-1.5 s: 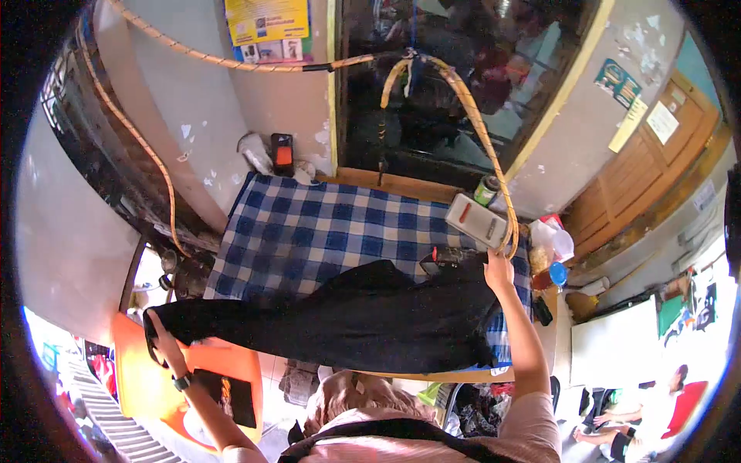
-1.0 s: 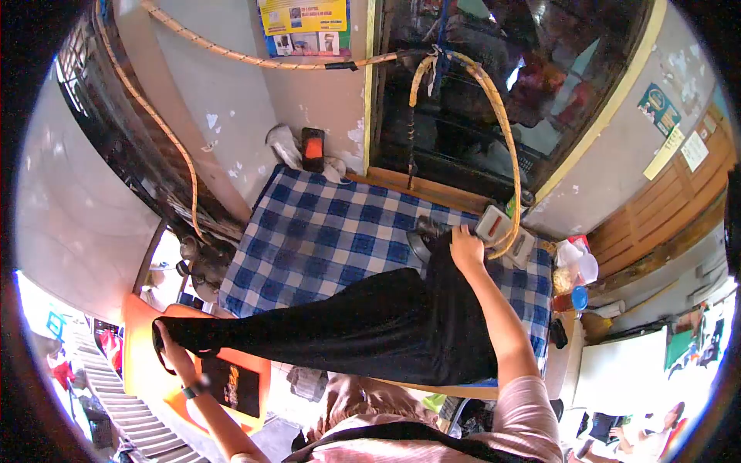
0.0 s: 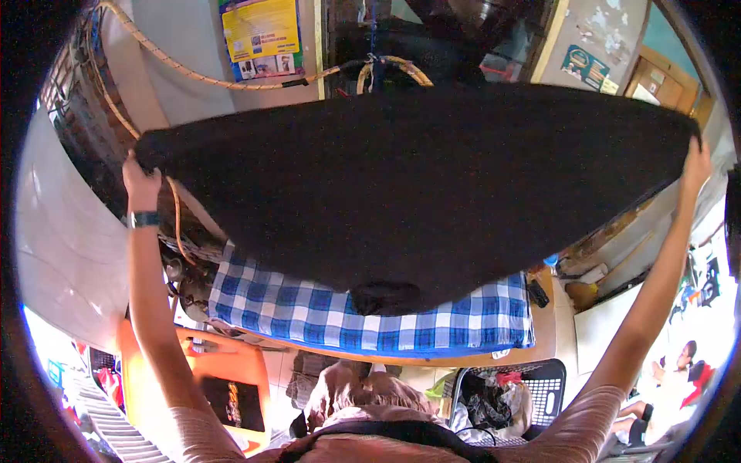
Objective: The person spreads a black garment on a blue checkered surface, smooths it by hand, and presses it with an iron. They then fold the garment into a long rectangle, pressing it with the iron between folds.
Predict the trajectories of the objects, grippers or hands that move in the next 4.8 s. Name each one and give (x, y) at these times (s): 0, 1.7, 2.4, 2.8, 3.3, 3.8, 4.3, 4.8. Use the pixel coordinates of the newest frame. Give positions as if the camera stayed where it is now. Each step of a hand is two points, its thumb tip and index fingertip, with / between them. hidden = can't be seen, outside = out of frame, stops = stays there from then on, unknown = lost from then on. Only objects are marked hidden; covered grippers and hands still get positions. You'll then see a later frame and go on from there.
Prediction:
black garment: (399, 191) (455, 184) (364, 301) (344, 312) (371, 291) (385, 294) (372, 290) (390, 294)
left hand: (143, 151)/(148, 144) (149, 110)/(150, 98) (205, 282)/(212, 288) (178, 290)/(181, 293) (181, 278)/(181, 277) (234, 301)/(218, 314) (234, 294)/(230, 303) (259, 288)/(246, 286)

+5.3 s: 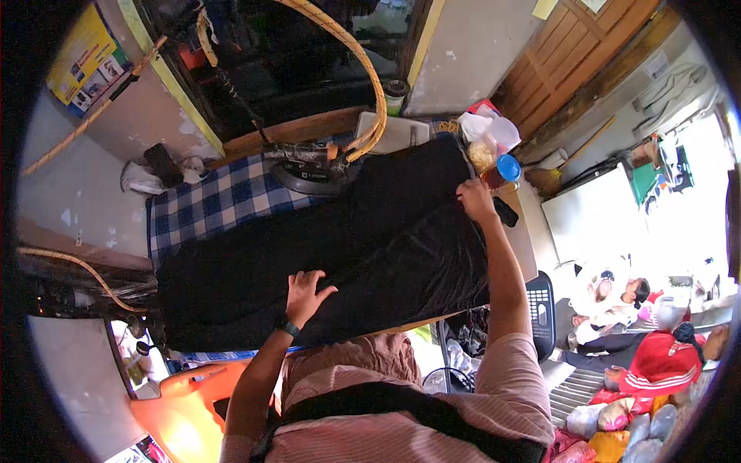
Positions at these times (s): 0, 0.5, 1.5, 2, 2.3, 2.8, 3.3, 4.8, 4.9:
black garment: (342, 257) (347, 256) (326, 261) (324, 252) (335, 251) (349, 277) (354, 281) (323, 286) (318, 289)
left hand: (331, 285)/(321, 272) (313, 292)/(314, 283) (263, 236)/(266, 220) (250, 218)/(247, 211) (230, 213)/(232, 203) (230, 272)/(234, 262) (226, 255)/(230, 256) (280, 322)/(277, 320) (275, 320)/(270, 321)
right hand: (464, 195)/(461, 188) (503, 262)/(505, 250) (409, 175)/(400, 166) (402, 170)/(416, 163) (460, 164)/(465, 156) (545, 247)/(545, 239) (562, 237)/(562, 229) (483, 245)/(494, 241) (480, 245)/(492, 240)

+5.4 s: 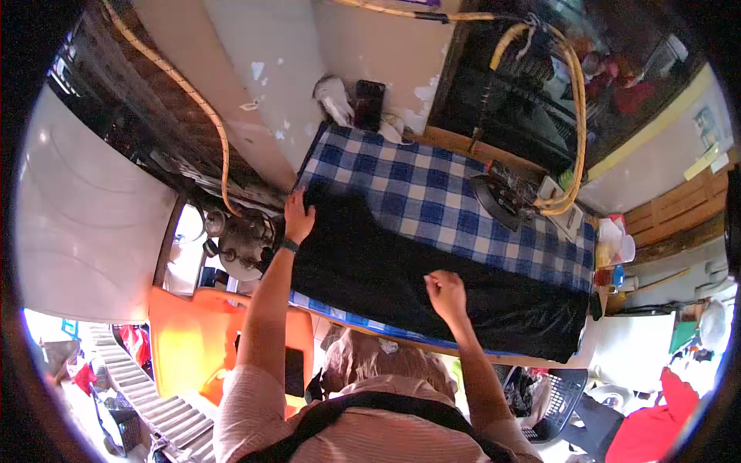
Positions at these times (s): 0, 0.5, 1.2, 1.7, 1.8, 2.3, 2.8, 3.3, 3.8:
black garment: (417, 284) (391, 274) (407, 285) (431, 294) (442, 294) (474, 301) (490, 305) (475, 302) (442, 299)
left hand: (313, 202)/(308, 189) (247, 190)/(245, 183) (283, 214)/(281, 203) (326, 252)/(328, 250) (341, 256)/(344, 253) (484, 330)/(480, 321) (486, 327)/(475, 320) (473, 324)/(461, 324) (413, 325)/(407, 331)
right hand: (430, 279)/(435, 274) (389, 278)/(389, 272) (393, 309)/(388, 296) (474, 326)/(475, 318) (479, 324)/(482, 316) (575, 343)/(577, 350) (589, 316)/(595, 315) (588, 297)/(594, 293) (528, 201)/(538, 176)

